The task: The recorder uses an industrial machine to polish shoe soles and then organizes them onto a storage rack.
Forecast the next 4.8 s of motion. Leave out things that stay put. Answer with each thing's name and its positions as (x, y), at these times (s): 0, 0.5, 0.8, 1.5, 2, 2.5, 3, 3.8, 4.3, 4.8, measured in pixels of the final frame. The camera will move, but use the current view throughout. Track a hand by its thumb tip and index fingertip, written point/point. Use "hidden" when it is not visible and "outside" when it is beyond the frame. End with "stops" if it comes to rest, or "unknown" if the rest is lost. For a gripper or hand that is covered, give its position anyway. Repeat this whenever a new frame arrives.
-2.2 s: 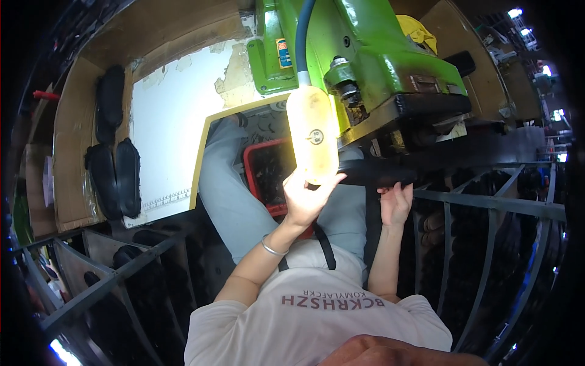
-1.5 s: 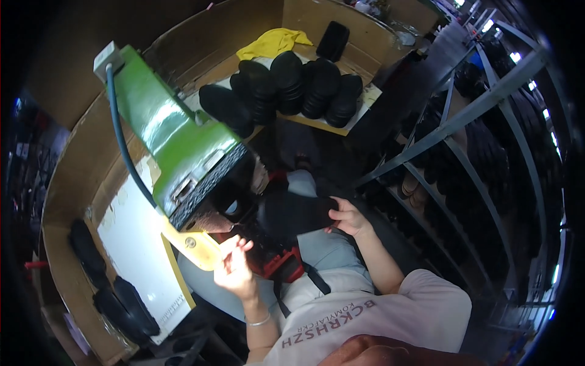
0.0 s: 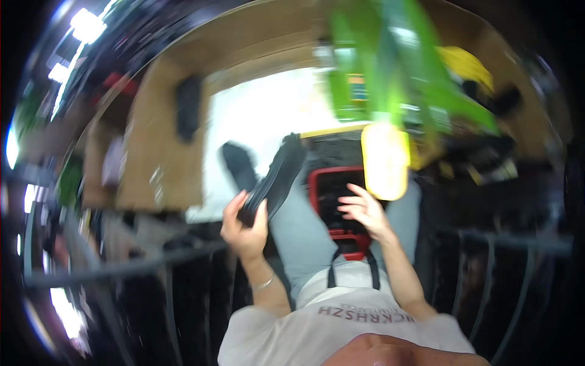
black shoe sole: (275, 179) (387, 222) (391, 229) (411, 222) (396, 205) (378, 224) (408, 220) (358, 210) (387, 219) (401, 229)
left hand: (262, 206)/(242, 195) (360, 222)/(350, 182) (385, 218)/(380, 207) (396, 202)/(394, 201) (353, 204)/(351, 193) (368, 220)/(368, 208) (383, 207)/(380, 194) (321, 204)/(317, 195) (375, 251)/(372, 243) (379, 223)/(374, 209)
right hand: (354, 207)/(352, 188) (405, 240)/(408, 221) (389, 259)/(391, 243) (413, 253)/(419, 230) (432, 198)/(440, 182) (387, 195)/(397, 176) (429, 250)/(431, 239) (400, 190)/(406, 167) (381, 197)/(394, 173) (383, 206)/(392, 184)

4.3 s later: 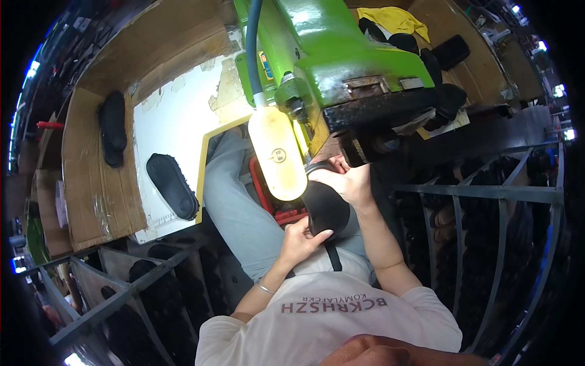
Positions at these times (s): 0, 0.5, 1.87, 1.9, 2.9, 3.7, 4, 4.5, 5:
black shoe sole: (325, 199) (348, 208) (414, 169) (416, 170) (333, 182) (298, 189) (302, 187) (315, 173) (229, 97)
black shoe sole: (172, 187) (172, 187) (172, 187) (172, 187) (165, 185) (159, 194) (161, 174) (172, 177) (182, 170)
left hand: (328, 231)/(322, 223) (322, 202)/(313, 189) (351, 182)/(352, 175) (358, 185)/(359, 176) (186, 207)/(170, 201) (166, 213)/(154, 211) (175, 201)/(162, 198) (188, 206)/(173, 204) (185, 213)/(162, 212)
right hand: (314, 176)/(325, 147) (320, 185)/(327, 159) (378, 189)/(393, 171) (375, 187)/(390, 171) (345, 197)/(346, 178) (308, 199)/(302, 185) (309, 201)/(302, 184) (317, 192)/(316, 169) (243, 116)/(250, 101)

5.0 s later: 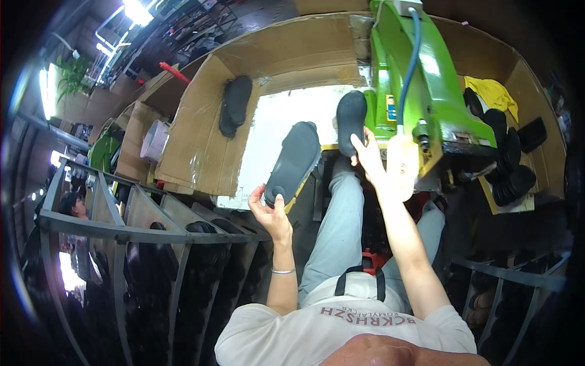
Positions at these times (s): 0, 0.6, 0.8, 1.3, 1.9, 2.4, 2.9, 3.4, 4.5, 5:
black shoe sole: (293, 163) (383, 222) (416, 235) (436, 224) (421, 198) (397, 215) (409, 219) (426, 223) (412, 222) (410, 221)
left hand: (279, 198)/(260, 188) (368, 214)/(364, 201) (418, 227)/(417, 225) (412, 215)/(412, 209) (381, 210)/(383, 200) (363, 246)/(365, 237) (403, 216)/(403, 209) (412, 213)/(405, 213) (416, 215)/(408, 209) (410, 221)/(404, 211)
right hand: (356, 142)/(364, 132) (385, 255)/(385, 246) (389, 266)/(393, 254) (434, 265)/(442, 248) (454, 201)/(461, 187) (404, 209)/(411, 197) (415, 210)/(424, 203) (415, 273)/(419, 261) (384, 265)/(385, 255) (411, 244)/(415, 231)

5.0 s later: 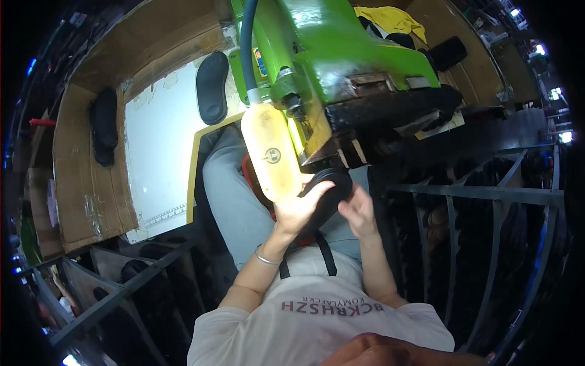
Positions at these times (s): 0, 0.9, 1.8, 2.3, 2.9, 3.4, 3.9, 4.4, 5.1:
black shoe sole: (322, 201) (323, 199) (351, 186) (352, 182) (333, 187) (349, 190) (350, 180) (341, 190) (299, 193)
left hand: (325, 184)/(314, 176) (321, 169)/(314, 174) (316, 170)/(310, 163) (313, 180)/(306, 170) (296, 184)/(287, 177) (317, 174)/(302, 162) (317, 176)/(306, 169) (297, 183)/(288, 170) (252, 207)/(243, 203)
right hand: (336, 205)/(336, 188) (326, 192)/(332, 173) (372, 209)/(370, 200) (392, 185)/(391, 178) (364, 206)/(364, 197) (380, 209)/(375, 200) (385, 184)/(384, 177) (386, 191)/(384, 185) (332, 169)/(334, 149)

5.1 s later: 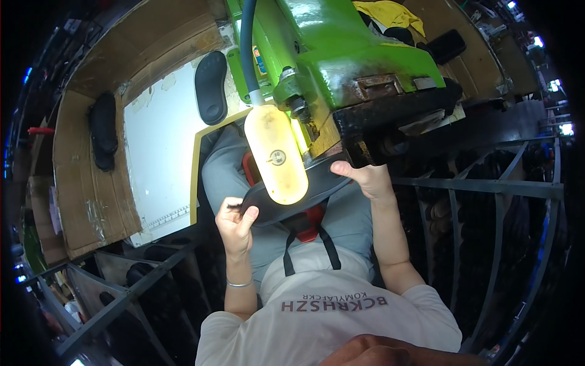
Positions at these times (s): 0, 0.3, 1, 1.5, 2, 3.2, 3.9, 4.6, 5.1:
black shoe sole: (303, 191) (306, 203) (359, 182) (328, 185) (349, 180) (354, 190) (319, 189) (354, 175) (326, 179)
left hand: (255, 206)/(246, 203) (295, 229)/(285, 227) (328, 173)/(309, 159) (283, 186)/(270, 177) (327, 170)/(307, 152) (325, 170)/(310, 159) (263, 181)/(271, 177) (332, 161)/(319, 157) (288, 183)/(267, 182)
right hand: (335, 166)/(337, 146) (312, 171)/(317, 148) (384, 202)/(382, 188) (361, 194)/(359, 185) (368, 197)/(364, 192) (378, 213)/(372, 202) (356, 186)/(355, 183) (378, 190)/(373, 189) (362, 176)/(359, 168)

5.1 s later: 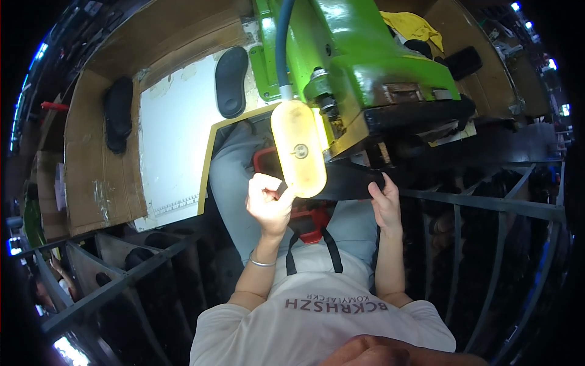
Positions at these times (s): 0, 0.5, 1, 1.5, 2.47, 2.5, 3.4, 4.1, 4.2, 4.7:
black shoe sole: (336, 182) (345, 177) (316, 193) (363, 173) hidden hidden (371, 47) (371, 47) (371, 47) hidden
black shoe sole: (119, 110) (119, 110) (119, 110) (119, 110) (119, 110) (119, 110) (143, 118) (329, 217) (333, 209) (334, 203)
left hand: (301, 182)/(280, 179) (293, 178)/(281, 168) (277, 197)/(270, 187) (244, 162)/(244, 160) (248, 100)/(234, 91) (247, 99)/(232, 91) (139, 130)/(129, 132) (313, 204)/(312, 189) (330, 195)/(327, 186) (328, 182)/(325, 181)
right hand: (372, 182)/(370, 175) (374, 187)/(380, 177) (341, 193)/(349, 176) (387, 191)/(382, 180) (351, 128)/(351, 122) (345, 135)/(344, 130) (323, 179)/(322, 176) (339, 229)/(337, 223) (334, 233)/(329, 223) (340, 233)/(333, 219)

